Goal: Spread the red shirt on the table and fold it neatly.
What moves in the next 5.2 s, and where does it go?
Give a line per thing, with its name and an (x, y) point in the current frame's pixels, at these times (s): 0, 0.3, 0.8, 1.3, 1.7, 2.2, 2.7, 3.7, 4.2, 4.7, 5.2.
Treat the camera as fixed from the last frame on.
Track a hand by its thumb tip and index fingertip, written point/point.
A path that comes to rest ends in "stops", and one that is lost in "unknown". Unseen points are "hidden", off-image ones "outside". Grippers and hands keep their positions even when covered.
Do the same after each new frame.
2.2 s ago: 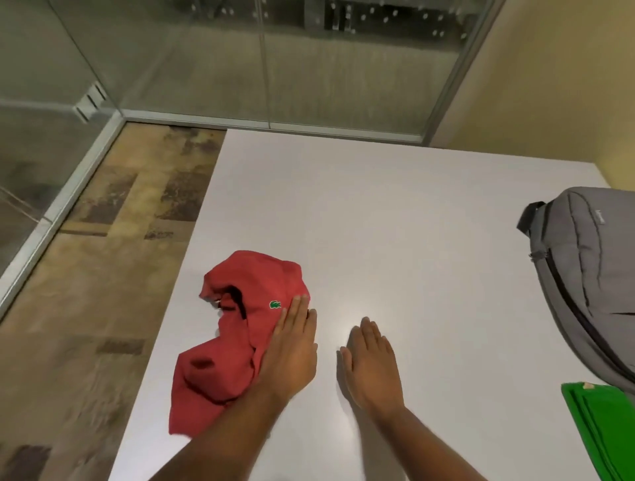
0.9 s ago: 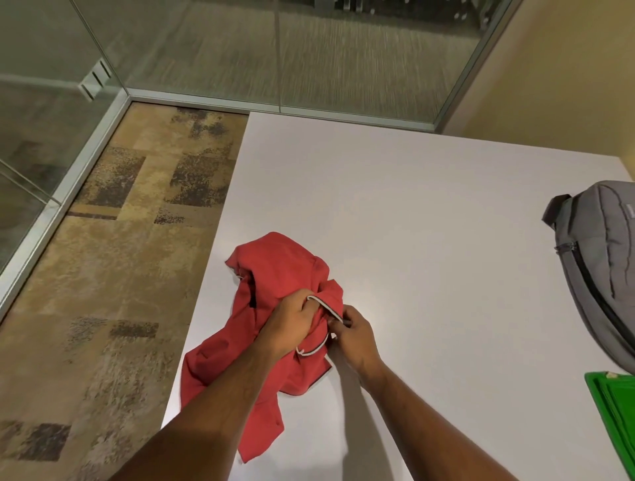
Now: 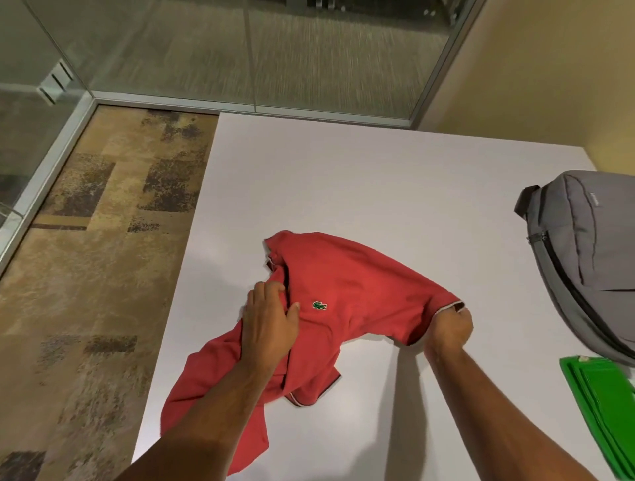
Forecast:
red polo shirt: (303, 327) (318, 332) (319, 332) (335, 330) (332, 338) (327, 330) (345, 302) (359, 237) (360, 252) (359, 272) (352, 277)
left hand: (297, 307)/(284, 294) (312, 298)/(310, 267) (303, 257)/(289, 241) (315, 265)/(313, 246) (380, 269)/(366, 266) (354, 223)/(359, 220) (295, 173)/(297, 165) (241, 275)/(227, 279) (250, 338)/(256, 317) (303, 347)/(278, 364) (283, 316)/(267, 285)
right hand: (442, 303)/(438, 300) (409, 283)/(403, 302) (405, 314)/(408, 313) (411, 306)/(414, 305) (383, 293)/(373, 279) (338, 309)/(335, 296) (400, 297)/(408, 305) (449, 322)/(439, 311) (445, 337)/(444, 334) (443, 337)/(444, 340) (278, 387)/(307, 330)

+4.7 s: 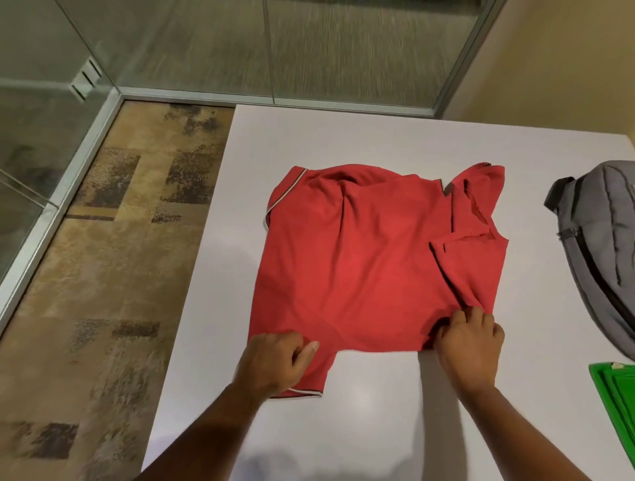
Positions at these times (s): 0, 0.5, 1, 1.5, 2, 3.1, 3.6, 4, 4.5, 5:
red polo shirt: (372, 266) (366, 272) (345, 286) (334, 289) (334, 290) (355, 290) (362, 295) (367, 302) (363, 305) (364, 309)
left hand: (312, 340)/(287, 356) (294, 308)/(279, 277) (277, 318)/(264, 288) (307, 313)/(293, 284) (314, 327)/(303, 296) (330, 370)/(321, 330) (332, 399)/(335, 357) (310, 422)/(326, 399) (349, 389)/(352, 358) (349, 397)/(348, 355)
right hand: (459, 336)/(461, 339) (288, 378)/(318, 323) (269, 459)/(302, 365) (407, 284)/(415, 275) (430, 272)/(436, 274) (564, 396)/(573, 391) (577, 412)/(591, 410) (569, 427)/(590, 426) (515, 404)/(542, 393) (518, 412)/(563, 395)

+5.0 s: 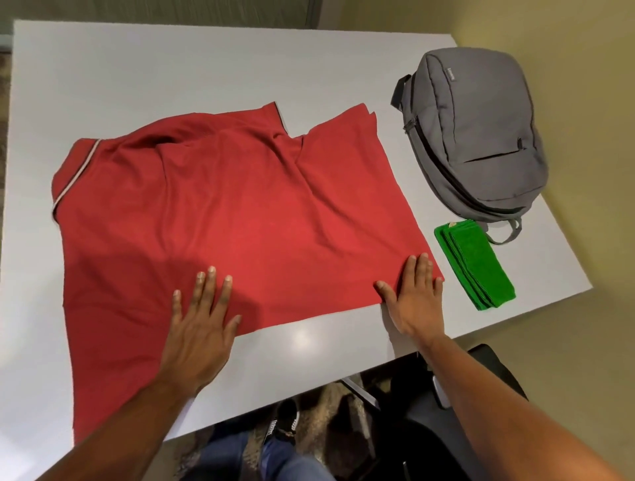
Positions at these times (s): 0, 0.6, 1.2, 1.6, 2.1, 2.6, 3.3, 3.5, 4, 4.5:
red polo shirt: (236, 233) (253, 238) (253, 238) (251, 236) (246, 235) (255, 239) (258, 241) (254, 245) (257, 240) (259, 240)
left hand: (233, 316)/(224, 279) (183, 315)/(171, 285) (146, 356)/(114, 336) (140, 353)/(114, 326) (147, 354)/(113, 327) (138, 361)/(107, 336) (119, 269)/(81, 254) (129, 255)/(91, 235) (114, 192)/(100, 173) (59, 160)/(70, 158)
right hand: (382, 280)/(415, 257) (294, 303)/(307, 266) (182, 406)/(171, 368) (189, 397)/(180, 392) (177, 416)/(180, 413) (175, 359)/(171, 325) (169, 352)/(175, 304) (164, 328)/(169, 285) (182, 306)/(183, 270) (208, 274)/(212, 237)

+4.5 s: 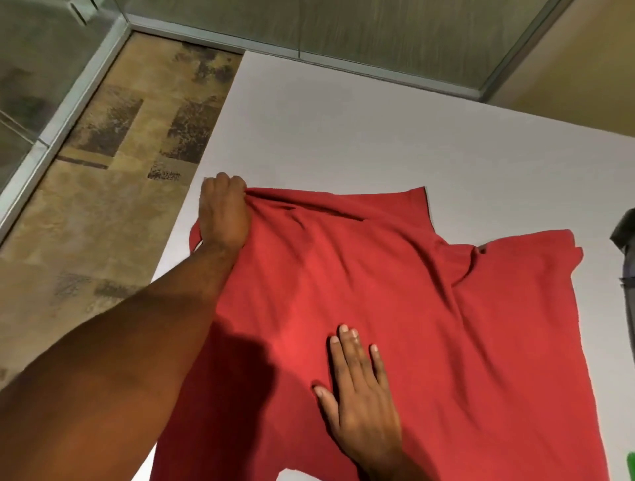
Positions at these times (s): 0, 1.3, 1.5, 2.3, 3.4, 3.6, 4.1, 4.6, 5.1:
red polo shirt: (372, 332) (351, 310) (349, 303) (356, 299) (360, 294) (360, 291) (362, 290) (363, 284) (365, 283)
left hand: (231, 200)/(240, 197) (377, 165)/(374, 164) (357, 140)/(351, 133) (376, 170)/(382, 161) (383, 173)/(387, 167) (383, 171)/(386, 165) (386, 160)/(383, 161) (378, 163)/(387, 149) (443, 214)/(437, 182)
right hand: (318, 381)/(337, 337) (535, 245)/(563, 251) (536, 250)/(566, 250) (555, 275)/(561, 265) (607, 215)/(600, 218) (575, 216)/(577, 224) (580, 199)/(581, 192) (582, 194)/(584, 188) (549, 236)/(565, 218)

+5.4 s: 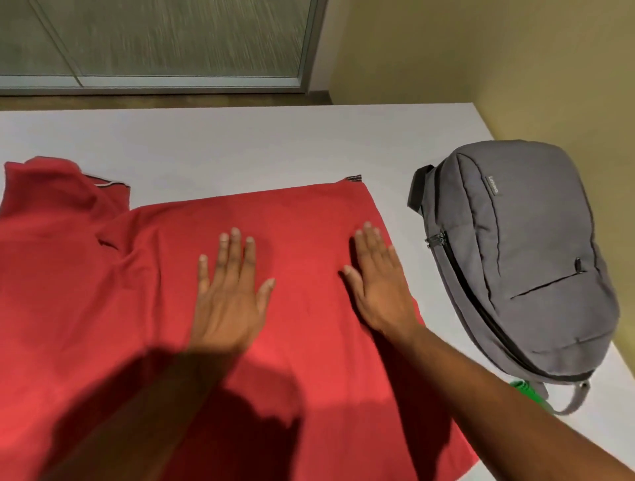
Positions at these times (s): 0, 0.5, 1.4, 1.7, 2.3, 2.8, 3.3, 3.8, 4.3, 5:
red polo shirt: (208, 347) (205, 387) (172, 443) (151, 440) (106, 394) (99, 390) (57, 422) (39, 424) (1, 447) (73, 409)
left hand: (268, 281)/(247, 243) (297, 368)/(278, 321) (296, 441)/(277, 382) (155, 323)/(130, 279) (55, 306)/(17, 275) (69, 270)/(27, 239) outside outside outside outside
right hand: (348, 267)/(360, 235) (354, 368)/(371, 326) (379, 399)/(394, 353) (224, 316)/(239, 272) (173, 268)/(196, 227) (169, 269)/(196, 225) (167, 273)/(196, 227) outside outside (67, 298)/(86, 248)

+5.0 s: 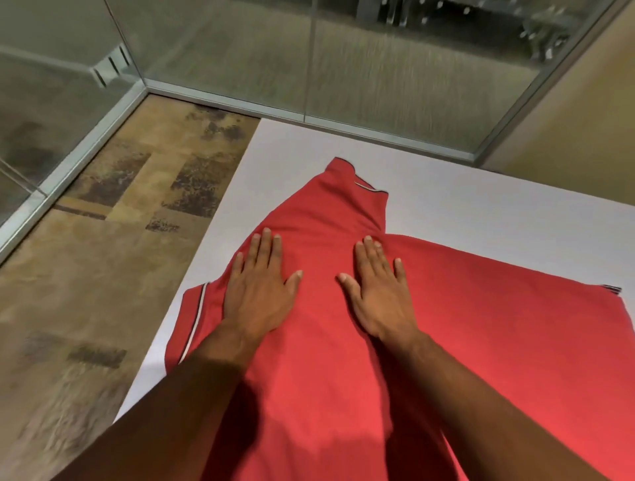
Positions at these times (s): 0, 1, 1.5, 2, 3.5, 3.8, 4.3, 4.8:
red polo shirt: (387, 362) (394, 394) (404, 435) (406, 447) (387, 415) stops
left hand: (297, 270)/(273, 233) (283, 360)/(250, 318) (270, 415)/(245, 364) (227, 479)/(203, 425) (300, 433)/(294, 374) (362, 382)/(361, 339) (371, 343)/(360, 302) (397, 311)/(388, 281)
right hand: (345, 272)/(361, 241) (308, 343)/(324, 302) (282, 395)/(294, 342) outside/(270, 423) outside (494, 447)/(502, 401) (410, 365)/(413, 325) (561, 333)/(570, 303)

